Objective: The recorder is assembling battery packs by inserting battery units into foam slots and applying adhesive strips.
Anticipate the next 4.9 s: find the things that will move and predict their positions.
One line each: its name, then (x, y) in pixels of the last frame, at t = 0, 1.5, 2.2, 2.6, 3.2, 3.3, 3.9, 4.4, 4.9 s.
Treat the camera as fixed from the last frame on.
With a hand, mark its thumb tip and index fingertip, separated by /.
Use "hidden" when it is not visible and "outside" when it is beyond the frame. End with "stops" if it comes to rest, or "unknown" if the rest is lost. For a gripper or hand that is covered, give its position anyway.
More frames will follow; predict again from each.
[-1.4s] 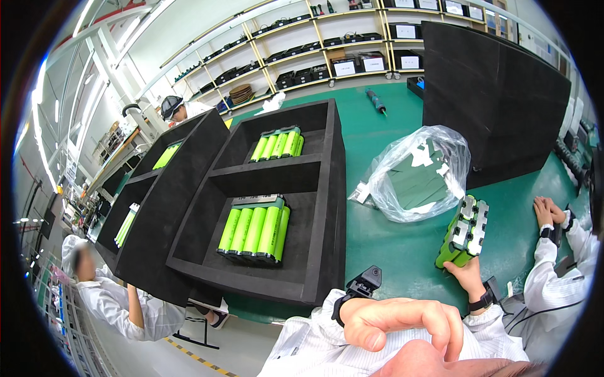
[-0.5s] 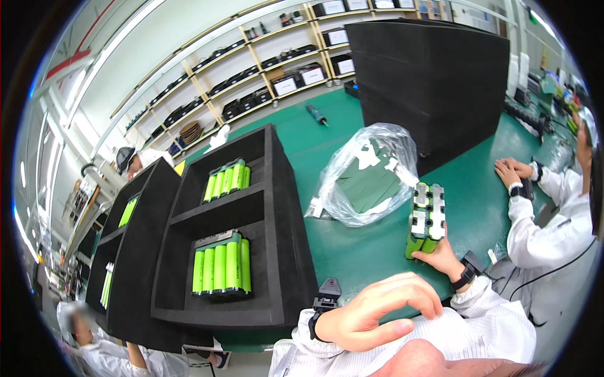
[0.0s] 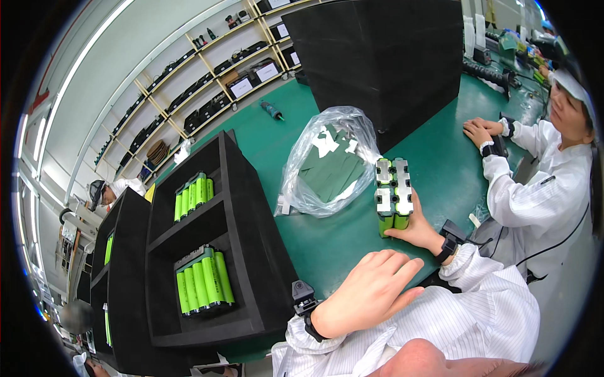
green battery pack: (394, 195) (383, 191) (378, 192) (381, 192) (395, 182) (392, 181) (401, 170) stops
left hand: (418, 289)/(419, 263) (401, 263)/(395, 249) (386, 243)/(363, 221) (395, 236)/(366, 218) (393, 218)/(368, 204) (387, 217)/(365, 202) (391, 217)/(376, 196) (389, 219)/(375, 202) (387, 221)/(375, 204)
right hand: (386, 233)/(405, 183) (383, 228)/(404, 184) (396, 217)/(402, 173) (394, 215)/(391, 171) (399, 204)/(413, 165) (397, 201)/(412, 161) (415, 197)/(425, 175) (394, 218)/(381, 202) (393, 216)/(382, 198)

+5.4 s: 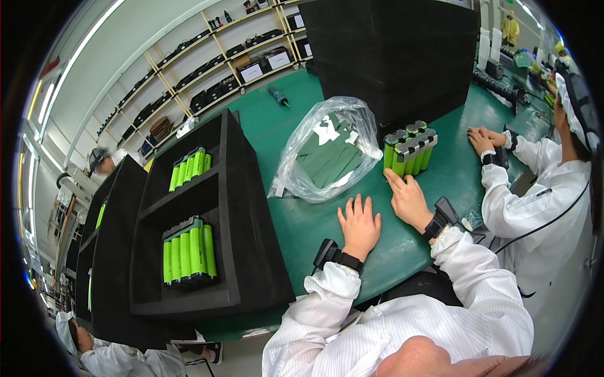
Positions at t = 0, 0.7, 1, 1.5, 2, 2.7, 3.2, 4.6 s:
green battery pack: (410, 150) (421, 140) stops
black foam tray with two battery packs: (189, 204) (189, 204) (189, 204) (189, 204) (189, 204) (185, 203) (194, 211) (175, 232)
right hand: (397, 196)/(389, 175) (404, 192)/(401, 177) (389, 215)/(379, 201) (393, 208)/(381, 196) (381, 225)/(371, 211) (324, 257)/(311, 250) (323, 264)/(309, 253) (330, 269)/(314, 260)

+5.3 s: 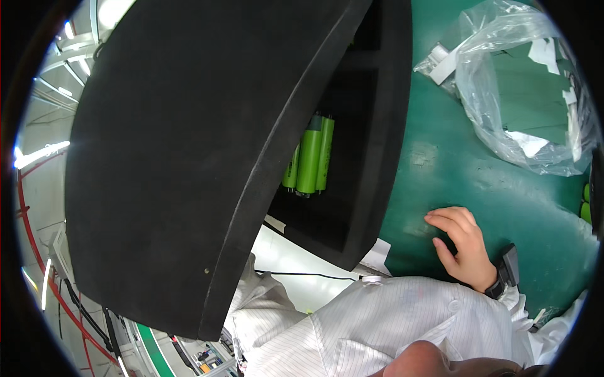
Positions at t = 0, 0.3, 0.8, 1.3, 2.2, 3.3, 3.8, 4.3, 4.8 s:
black foam tray with two battery packs: (203, 151) (202, 172) (246, 149) (259, 75) (245, 56) stops
left hand: (117, 202)/(112, 199) (111, 214)/(120, 198) (110, 245)/(143, 215) (262, 281)/(275, 249) (282, 258)/(297, 243) (263, 253)/(284, 241) (319, 269)/(306, 267) (175, 257)/(161, 254) (168, 243)/(161, 234)
right hand: (439, 241)/(431, 222) (443, 238)/(436, 221) (441, 231)/(433, 216) (439, 227)/(430, 213) (452, 212)/(445, 199) (419, 256)/(408, 249) (444, 240)/(439, 229) (470, 241)/(475, 219) (312, 297)/(317, 291)

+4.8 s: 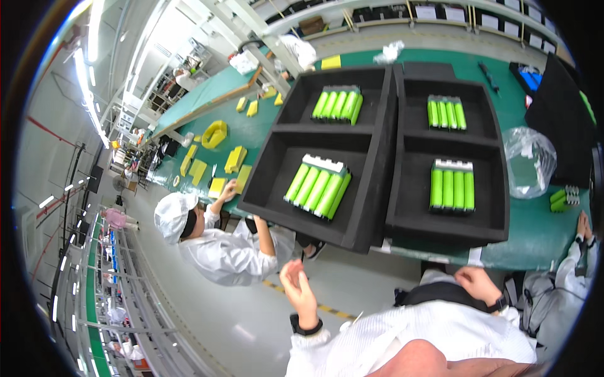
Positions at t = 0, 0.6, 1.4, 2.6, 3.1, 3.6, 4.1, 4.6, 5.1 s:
black foam tray with two battery packs: (327, 141) (327, 141) (332, 144) (341, 140) (337, 138) (344, 136) (346, 142) (344, 142) (344, 149)
left hand: (303, 271)/(294, 261) (274, 227)/(265, 212) (273, 185)/(265, 175) (284, 180)/(277, 174) (264, 189)/(248, 181) (262, 197)/(265, 190) (265, 180)/(273, 169) (272, 201)/(285, 191) (276, 173)/(280, 180)
right hand: (460, 278)/(458, 276) (408, 245)/(398, 229) (368, 80)/(370, 91) (375, 76)/(368, 89) (367, 92)/(373, 78) (405, 183)/(404, 173) (405, 160)/(392, 162) (402, 161)/(389, 166) (389, 142)/(392, 146)

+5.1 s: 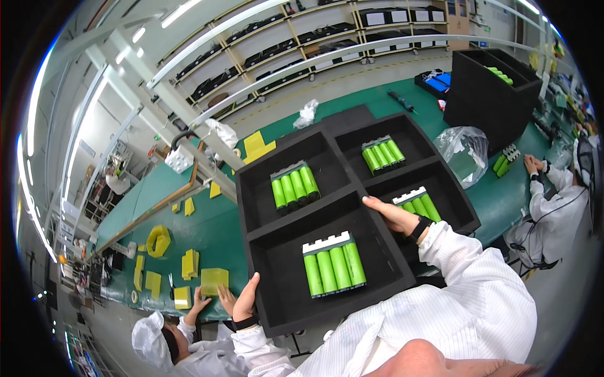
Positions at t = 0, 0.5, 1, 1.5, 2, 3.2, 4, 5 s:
black foam tray with two battery packs: (311, 221) (322, 216) (406, 155) stops
left hand: (257, 272)/(260, 277) (261, 275)/(254, 269) (371, 197)/(353, 186) (376, 190)/(363, 186) (371, 187)/(359, 184) (378, 301)/(364, 300) (374, 299)/(364, 305) (305, 322)/(313, 314)
right hand: (363, 198)/(359, 201) (380, 197)/(373, 184) (466, 140)/(454, 146) (461, 143)/(454, 150) (461, 144)/(454, 153) (479, 186)/(474, 180) (479, 188)/(476, 184) (381, 306)/(360, 291)

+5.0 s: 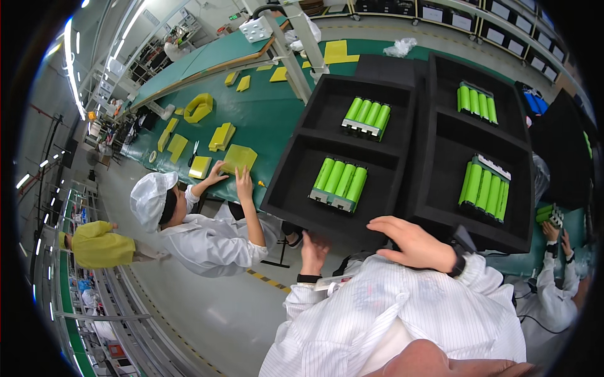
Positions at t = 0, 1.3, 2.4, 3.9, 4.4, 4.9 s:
black foam tray with two battery packs: (349, 148) (363, 146) (343, 149) (352, 151) (343, 151) (351, 149)
left hand: (304, 232)/(315, 229) (353, 229)/(337, 195) (335, 237)/(333, 223) (258, 173)/(252, 164) (260, 163)/(254, 158) (273, 163)/(281, 170)
right hand: (382, 254)/(374, 228) (431, 178)/(425, 148) (367, 239)/(372, 223) (384, 201)/(393, 199) (390, 195)/(389, 195) (386, 193)/(396, 192)

